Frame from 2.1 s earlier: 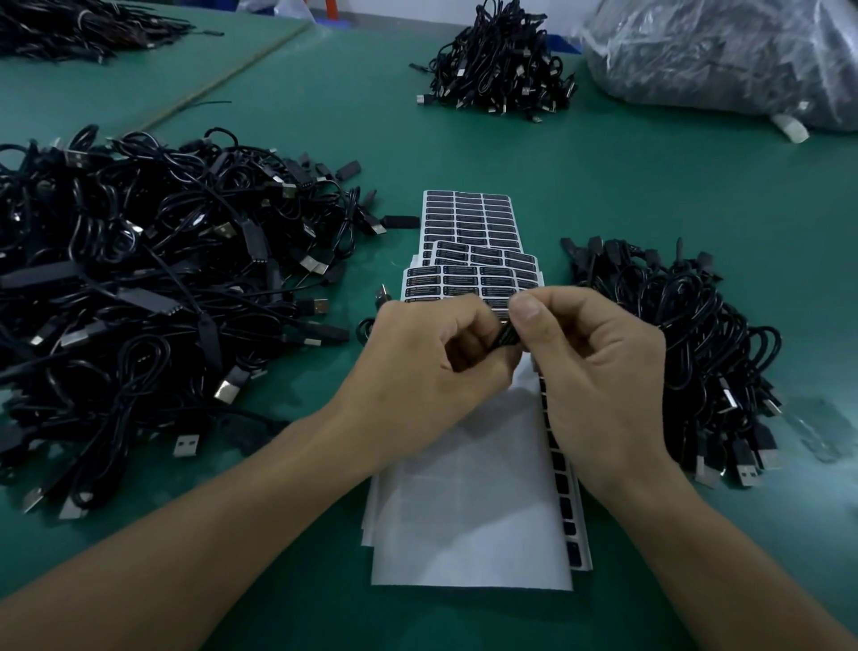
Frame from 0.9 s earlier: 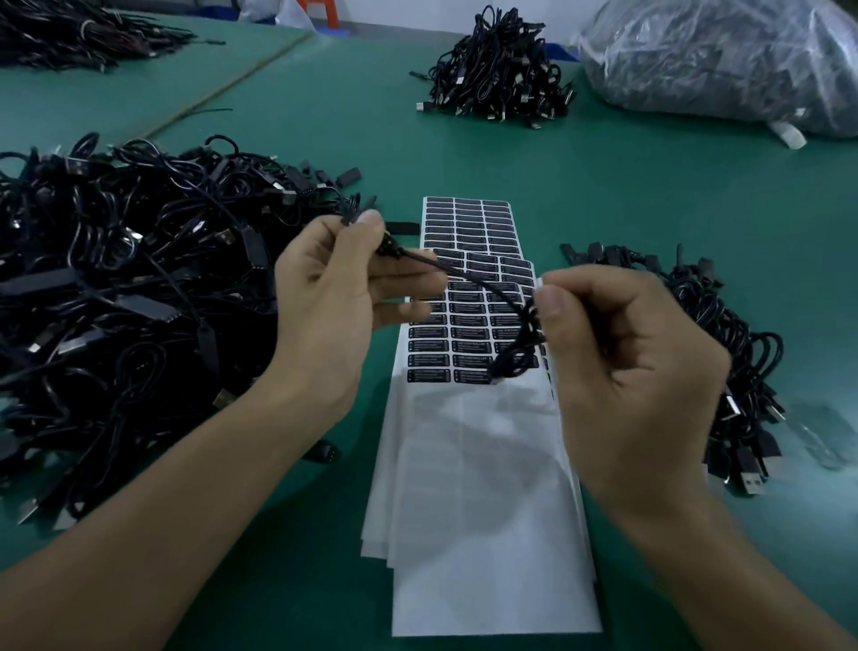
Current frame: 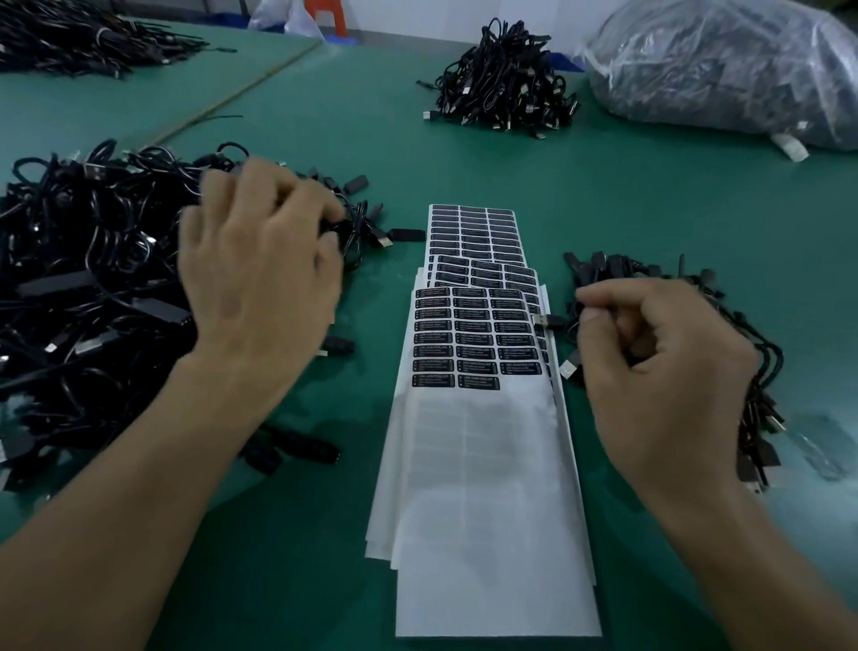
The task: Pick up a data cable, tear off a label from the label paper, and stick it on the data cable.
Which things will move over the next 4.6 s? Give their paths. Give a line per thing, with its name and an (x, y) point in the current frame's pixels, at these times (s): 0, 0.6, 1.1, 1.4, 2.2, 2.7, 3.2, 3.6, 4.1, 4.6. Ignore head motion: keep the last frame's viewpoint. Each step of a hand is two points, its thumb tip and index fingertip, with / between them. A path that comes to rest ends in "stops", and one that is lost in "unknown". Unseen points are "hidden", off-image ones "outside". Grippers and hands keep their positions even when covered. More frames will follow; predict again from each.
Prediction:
black USB data cable: hidden hidden (484, 328) (466, 327) (471, 302) (466, 301) (463, 316) (463, 314) (407, 285) (423, 292)
white sheet of black labels: (485, 432) (485, 432) (485, 432) (485, 432) (485, 433) (482, 417) (492, 415) (484, 415) (478, 425) (465, 431)
small black label: (479, 383) (479, 383) (479, 383) (479, 383) (479, 383) (479, 383) (483, 362) (481, 354) (478, 346) (488, 351)
left hand: (324, 236)/(316, 207) (327, 227)/(315, 246) (491, 320)/(497, 308) (493, 313)/(473, 313) (459, 308)/(458, 324) (461, 311)/(467, 322) (509, 365)/(460, 333) (502, 362)/(451, 336) (452, 336)/(406, 321) (475, 352)/(418, 328)
right hand: (598, 309)/(578, 302) (533, 341)/(513, 335) (505, 334)/(501, 301) (521, 330)/(508, 337) (478, 375)/(497, 297) (518, 353)/(505, 313) (510, 347)/(515, 332) (503, 352)/(517, 351) (513, 370)/(508, 342) (468, 389)/(500, 366)

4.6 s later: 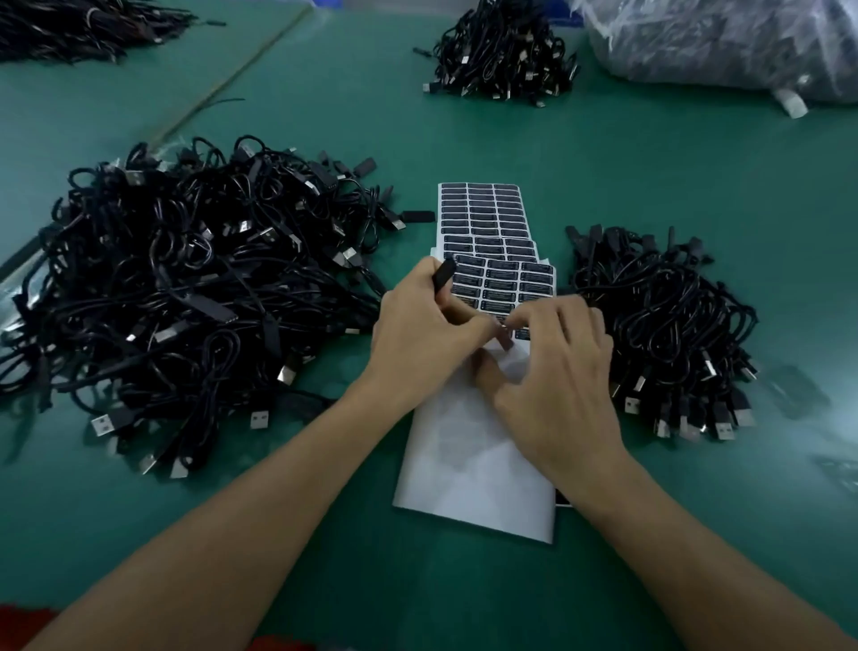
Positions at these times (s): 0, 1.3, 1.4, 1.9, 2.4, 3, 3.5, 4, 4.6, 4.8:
black USB data cable: (442, 275) (490, 288) (492, 293) (498, 316) (478, 303) (471, 331) (468, 339) stops
white sheet of black labels: (485, 392) (509, 378) stops
small black label: (500, 323) (517, 311) (520, 310) (522, 313) (529, 305) (490, 317) (486, 318) (478, 321) stops
left hand: (489, 325)/(440, 307) (474, 292)/(483, 282) (477, 297)/(485, 291) (495, 317)/(505, 303) (465, 318)/(475, 284) (454, 350)/(442, 320) (468, 368)/(469, 320) (462, 355)/(479, 317) (460, 353)/(472, 318) (459, 355)/(465, 322)
right hand: (483, 357)/(511, 336) (528, 318)/(524, 308) (529, 318)/(525, 308) (521, 324)/(524, 315) (528, 316)/(530, 305) (485, 327)/(509, 291) (485, 323)/(489, 309) (482, 327)/(482, 314) (477, 325)/(482, 315) (477, 327)/(480, 321)

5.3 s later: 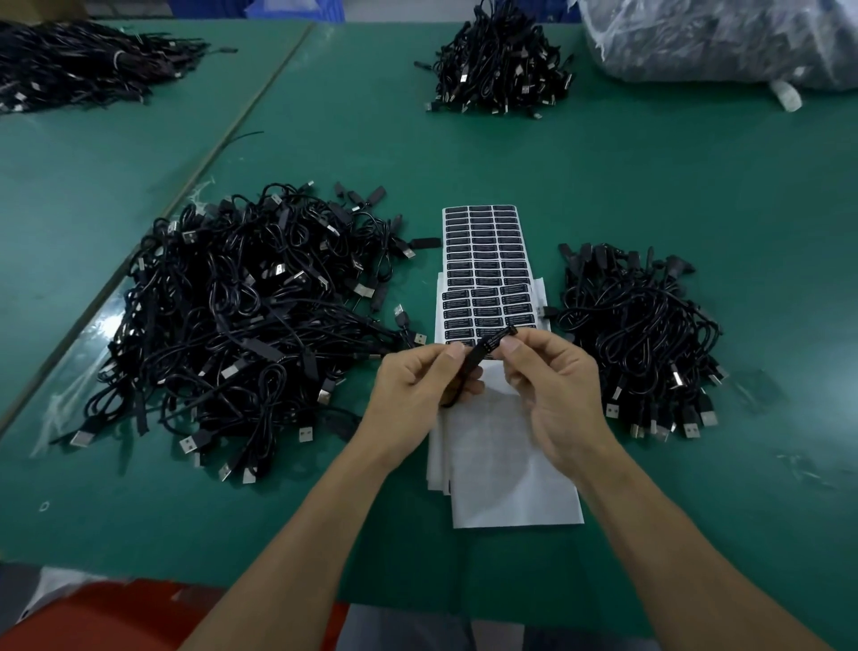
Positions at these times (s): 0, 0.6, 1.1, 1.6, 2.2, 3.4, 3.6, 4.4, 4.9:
small black label: (497, 337) (495, 343) (483, 344) (477, 349) (474, 350) stops
left hand: (460, 351)/(480, 356) (493, 377)/(475, 358) (457, 357)/(472, 348) (464, 375)/(469, 342) (467, 382)/(480, 349) (468, 385)/(468, 342) (468, 386)/(468, 344) (463, 368)/(474, 353) (461, 370)/(469, 356)
right hand: (500, 343)/(495, 343) (493, 351)/(493, 354) (487, 353)/(486, 353) (478, 358)/(473, 357) (477, 359)/(474, 359) (474, 354)/(473, 355) (473, 354)/(472, 357) stops

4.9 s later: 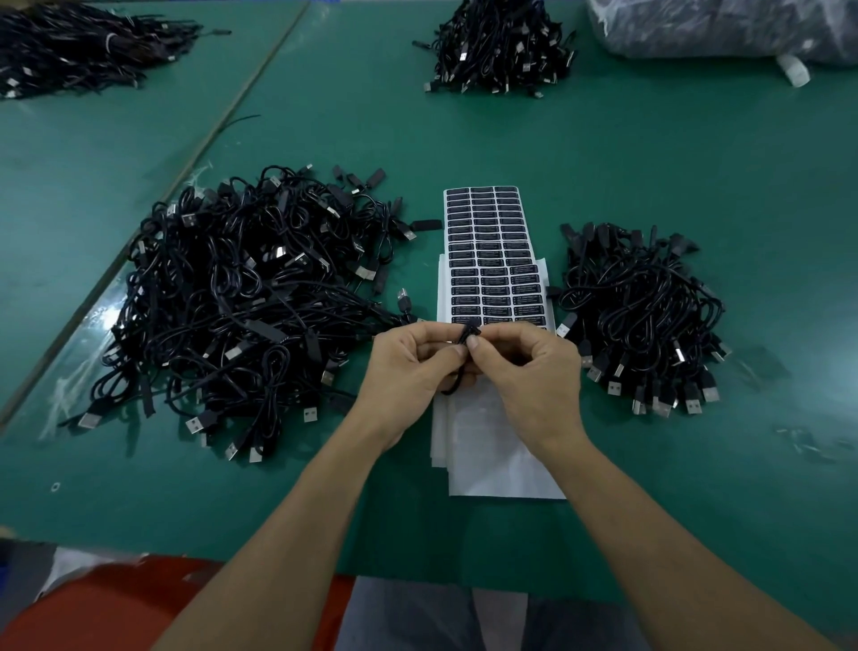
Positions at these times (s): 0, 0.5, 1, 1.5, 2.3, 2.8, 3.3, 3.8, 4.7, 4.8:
black USB data cable: (461, 349) (461, 364) (480, 342) (414, 295) hidden hidden hidden hidden hidden hidden
black USB data cable: hidden hidden hidden hidden (402, 317) (427, 279) (406, 303) (375, 311) (490, 338) (484, 329)
white sheet of black labels: (497, 384) (497, 384) (497, 384) (497, 384) (497, 384) (497, 384) (497, 384) (497, 384) (497, 384) (517, 365)
small black label: (469, 330) (479, 329) (438, 300) (384, 264) hidden hidden hidden hidden hidden hidden
left hand: (463, 351)/(471, 336) (467, 351)/(479, 343) (490, 348)/(475, 370) (404, 261)/(403, 283) (407, 322)/(404, 302) (431, 277)/(429, 266) (346, 248)/(371, 239) (310, 273)/(333, 261) (475, 335)/(479, 344) (468, 328)/(469, 343)
right hand: (471, 339)/(473, 331) (464, 333)/(471, 321) (492, 316)/(467, 330) (437, 328)/(429, 323) (623, 288)/(667, 236) (484, 343)/(488, 302) (446, 353)/(441, 337) (461, 356)/(454, 350) (495, 342)/(526, 311) (482, 361)/(535, 310)

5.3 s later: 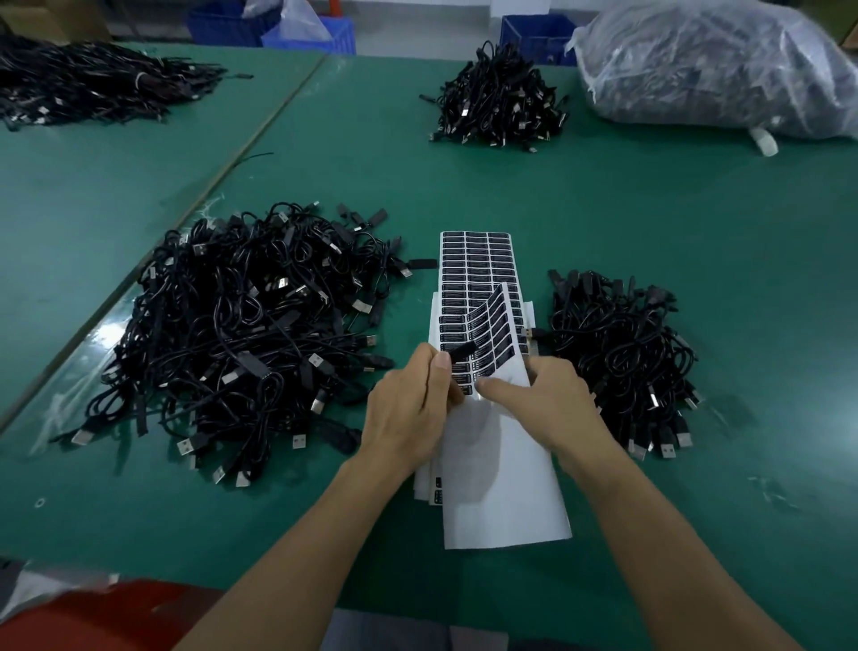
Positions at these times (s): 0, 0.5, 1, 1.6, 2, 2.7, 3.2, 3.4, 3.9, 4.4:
black USB data cable: (459, 353) (438, 350) (444, 358) (448, 362) (441, 361) (441, 361) (440, 363) (441, 362) (421, 352) (422, 352)
left hand: (444, 351)/(445, 385) (476, 384)/(441, 374) (494, 404)/(448, 378) (487, 397)/(450, 382) (477, 396)/(437, 386) (470, 397)/(440, 390) (466, 397)/(438, 393) (467, 397)/(436, 393) (448, 386)/(423, 389) (450, 389)/(420, 390)
right hand: (476, 383)/(490, 385) (483, 394)/(489, 376) (471, 385)/(488, 379) (474, 387)/(501, 378) (476, 387)/(502, 381) (476, 388)/(493, 384) (477, 389)/(491, 384) (477, 390)/(496, 384) (475, 388)/(497, 367) (476, 401)/(551, 312)

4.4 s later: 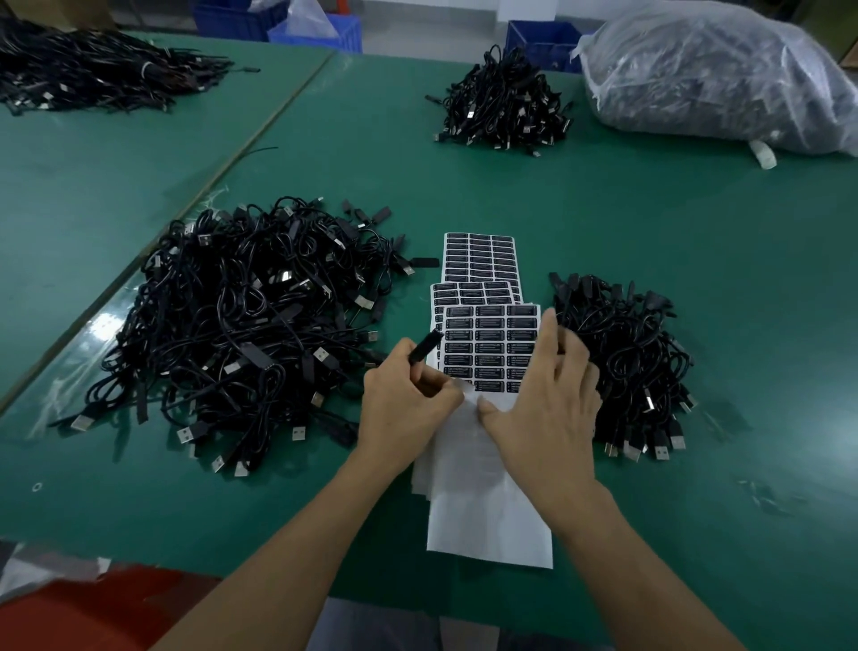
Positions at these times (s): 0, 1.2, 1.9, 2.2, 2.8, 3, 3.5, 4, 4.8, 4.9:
black USB data cable: (424, 348) (455, 358) (385, 402) (381, 401) stops
small black label: (459, 385) (501, 358) (509, 357) (506, 360) (493, 361) (491, 361) stops
left hand: (450, 385)/(421, 385) (436, 352)/(441, 380) (479, 383)/(489, 382) (470, 370)/(480, 370) (475, 385)/(479, 366) (471, 382)/(482, 362) (466, 379)/(485, 346) (475, 386)/(501, 351) (473, 389)/(495, 368) (473, 389)/(490, 366)
right hand: (475, 398)/(552, 312) (503, 363)/(498, 363) (508, 363)/(507, 360) (506, 366)/(506, 364) (496, 365)/(490, 369) (493, 367)/(487, 371) (488, 369)/(481, 373) (492, 370)/(485, 374) stops

